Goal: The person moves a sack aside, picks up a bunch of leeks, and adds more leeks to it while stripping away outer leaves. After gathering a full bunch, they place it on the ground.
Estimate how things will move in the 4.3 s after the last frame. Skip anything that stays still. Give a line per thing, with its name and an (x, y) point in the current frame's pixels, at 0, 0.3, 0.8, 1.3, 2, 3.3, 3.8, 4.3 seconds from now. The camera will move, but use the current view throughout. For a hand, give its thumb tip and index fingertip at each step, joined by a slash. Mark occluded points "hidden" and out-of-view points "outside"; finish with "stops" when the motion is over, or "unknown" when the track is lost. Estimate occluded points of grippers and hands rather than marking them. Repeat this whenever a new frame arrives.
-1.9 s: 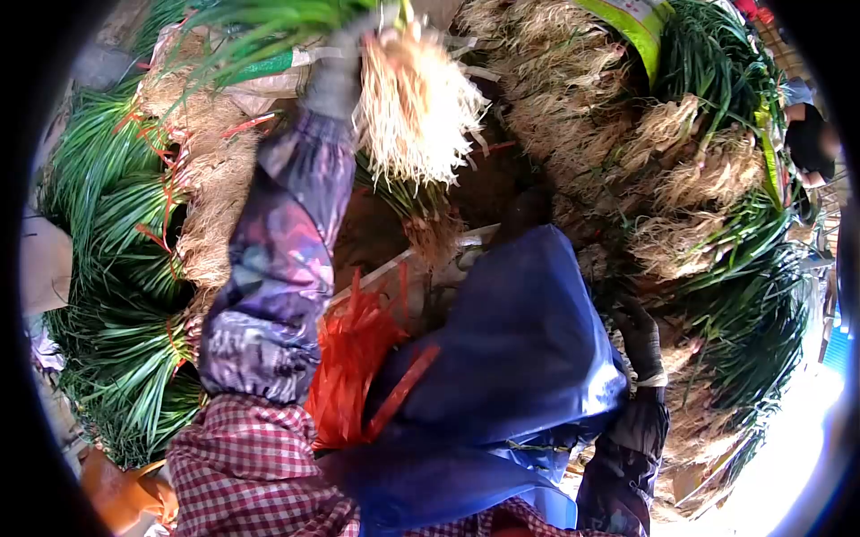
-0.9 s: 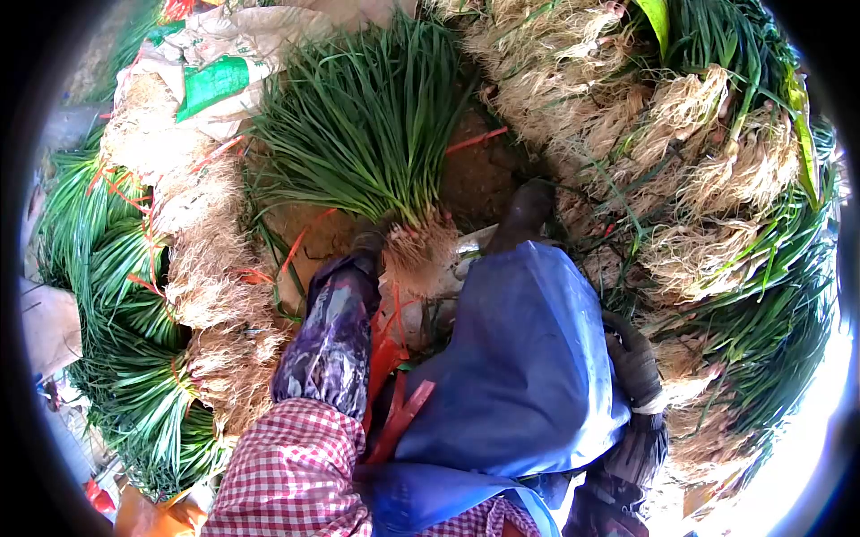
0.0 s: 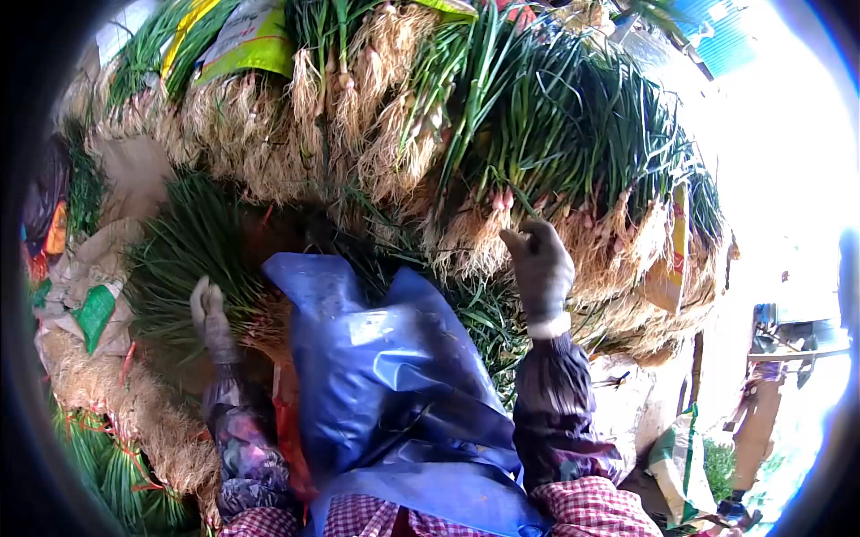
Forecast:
bunch of green leeks with roots: hidden (531, 171) (522, 230) (492, 250) (523, 281) (482, 300) (370, 171) (417, 187)
left hand: (212, 289)/(204, 278) (463, 244)/(475, 235) (505, 293)/(503, 302) (495, 307)/(489, 316) (497, 332)/(512, 345) (457, 394)/(460, 413) (418, 201)/(422, 223) (453, 209)/(450, 213)
right hand: (503, 237)/(526, 234) (510, 238)/(512, 237) (533, 256)/(523, 245) (504, 267)/(503, 264) (525, 283)/(498, 286) (465, 306)/(475, 303) (452, 151)/(462, 159) (457, 201)/(451, 206)

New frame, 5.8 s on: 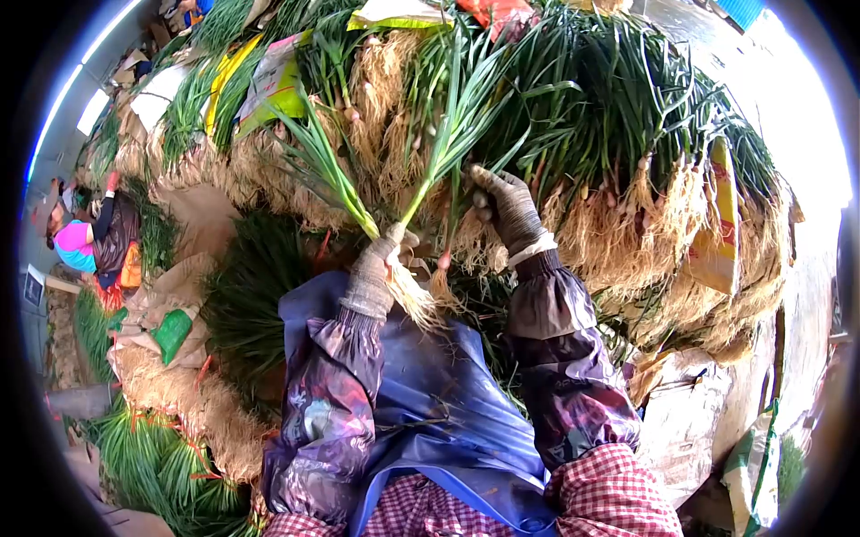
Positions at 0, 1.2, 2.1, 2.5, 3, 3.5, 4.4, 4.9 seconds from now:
bunch of green leeks with roots: (387, 215) (408, 243) (408, 255) (414, 257) (423, 258) (346, 226) (411, 233) (428, 245)
left hand: (395, 226)/(408, 237) (419, 274)/(428, 268) (420, 280)/(432, 294) (417, 281)/(433, 294) (430, 290)/(446, 287) (352, 272)/(373, 296) (443, 278)/(453, 280) (437, 292)/(464, 288)
right hand: (477, 171)/(474, 184) (524, 264)/(524, 264) (466, 301)/(469, 299) (463, 280)/(456, 273) (454, 260)/(448, 259) (446, 246)/(447, 239) (478, 229)/(481, 235) (478, 230)/(487, 238)

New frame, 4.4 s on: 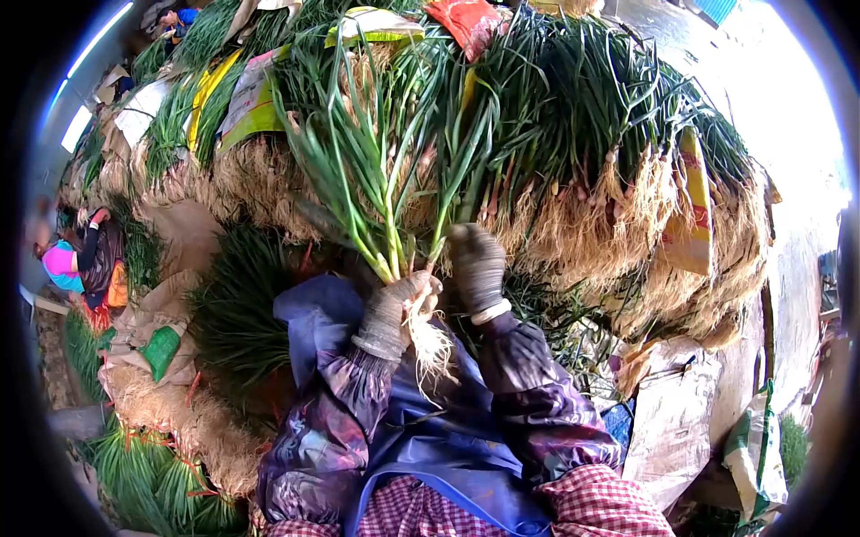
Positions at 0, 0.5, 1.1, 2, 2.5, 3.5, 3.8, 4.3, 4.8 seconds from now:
bunch of green leeks with roots: (390, 235) (406, 244) (446, 191) (516, 183) (550, 187) (515, 215) (508, 219) (528, 223) (537, 173)
left hand: (421, 275)/(431, 277) (416, 287)/(442, 283) (481, 233)/(487, 232) (533, 222)/(550, 198) (574, 222)/(576, 220) (541, 268)/(539, 261) (532, 276)/(536, 276) (539, 286)/(537, 285) (561, 227)/(572, 218)
right hand: (453, 228)/(457, 234) (454, 229)/(463, 236) (603, 165)/(615, 175) (627, 228)/(647, 217) (607, 259)/(605, 244) (561, 235)/(561, 237) (548, 311)/(549, 303) (588, 230)/(583, 235) (661, 168)/(665, 173)

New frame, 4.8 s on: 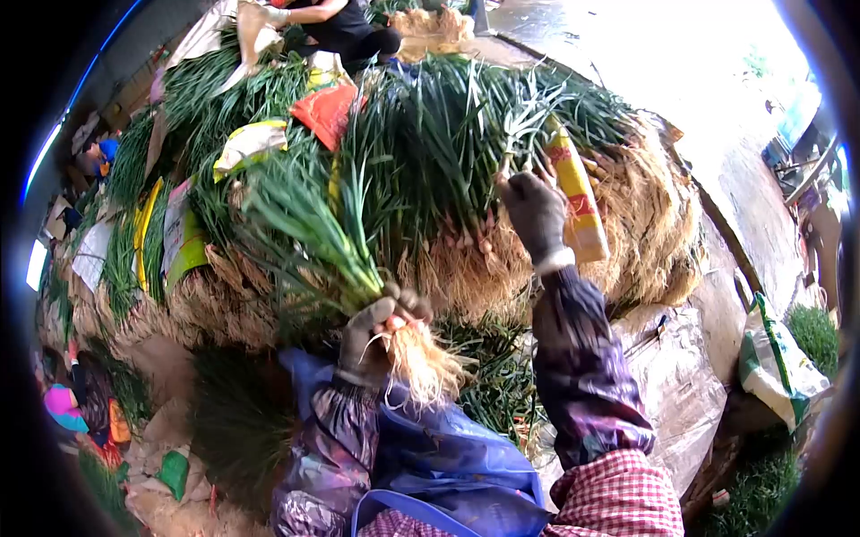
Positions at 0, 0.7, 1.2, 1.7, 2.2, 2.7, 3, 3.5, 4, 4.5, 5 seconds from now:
bunch of green leeks with roots: (355, 266) (365, 288) (339, 276) (392, 260) (380, 289) (349, 289) (362, 279) (397, 292) (386, 302) (360, 296) (373, 290)
left hand: (387, 299)/(400, 286) (384, 328)/(397, 319) (352, 309)/(371, 287) (412, 285)/(418, 285) (386, 326)/(418, 318) (359, 323)/(379, 292) (377, 309)/(399, 295) (417, 327)/(416, 338) (405, 342)/(427, 334) (383, 343)/(402, 307) (402, 324)/(414, 322)
right hand: (499, 190)/(509, 190) (461, 261)/(461, 250) (504, 258)/(507, 251) (449, 322)/(455, 318) (429, 305)/(422, 309) (503, 213)/(516, 203) (487, 231)/(486, 225) (432, 281)/(438, 285) (455, 269)/(450, 276) (472, 257)/(484, 257) (445, 290)/(461, 288)

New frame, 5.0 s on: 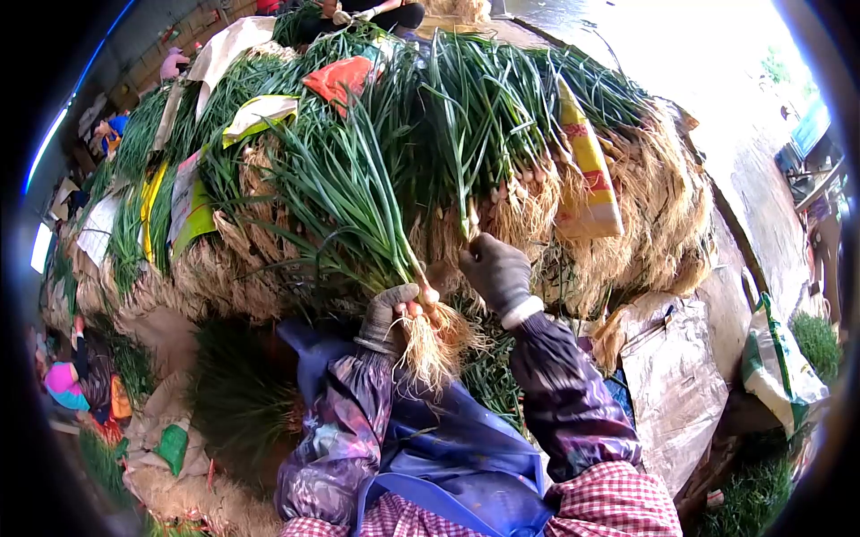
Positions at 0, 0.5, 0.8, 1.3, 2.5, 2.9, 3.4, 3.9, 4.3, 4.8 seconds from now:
left hand: (413, 289)/(425, 288) (412, 300)/(407, 315) (395, 312)/(408, 299) (382, 307)/(415, 283) (377, 299)/(401, 296) (392, 303)/(417, 302) (388, 298)/(409, 298) (376, 298)/(407, 289) (375, 284)/(402, 279) (377, 293)/(394, 295)
right hand: (458, 257)/(474, 256) (424, 254)/(433, 254) (450, 249)/(447, 253) (445, 277)/(462, 275) (455, 271)/(460, 287) (422, 255)/(422, 258) (436, 261)/(441, 266) (466, 256)/(481, 245) (431, 281)/(438, 278) (449, 279)/(457, 283)

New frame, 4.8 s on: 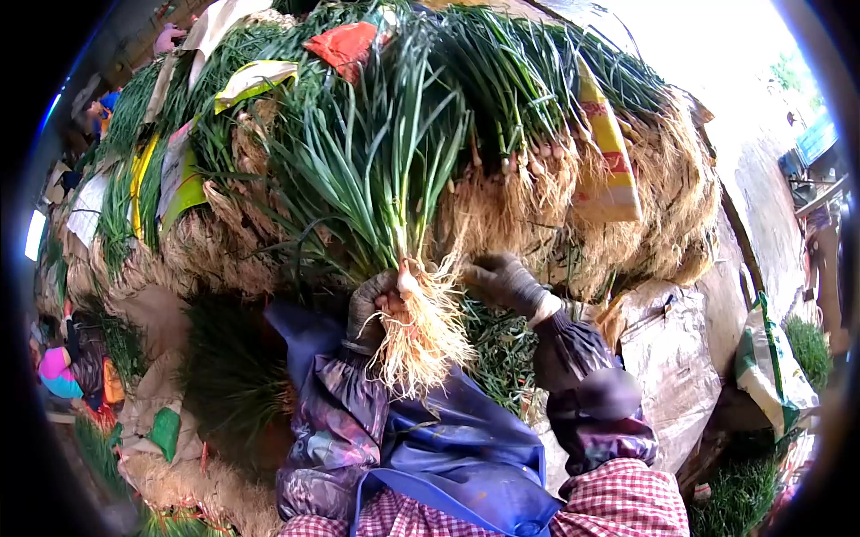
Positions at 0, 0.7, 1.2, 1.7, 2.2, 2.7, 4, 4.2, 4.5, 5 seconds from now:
left hand: (382, 271)/(401, 273) (376, 273)/(404, 258) (378, 269)/(400, 268) (392, 278)/(423, 271) (388, 279)/(414, 280) (394, 267)/(437, 253) (371, 266)/(410, 253) (378, 263)/(417, 240) (386, 259)/(423, 255) (377, 263)/(422, 255)
right hand: (460, 256)/(466, 260) (425, 251)/(432, 225) (429, 264)/(426, 270) (468, 196)/(459, 213) (455, 265)/(456, 267) (494, 178)/(509, 181) (440, 301)/(438, 298) (484, 275)/(484, 268) (482, 203)/(492, 208) (455, 215)/(444, 221)

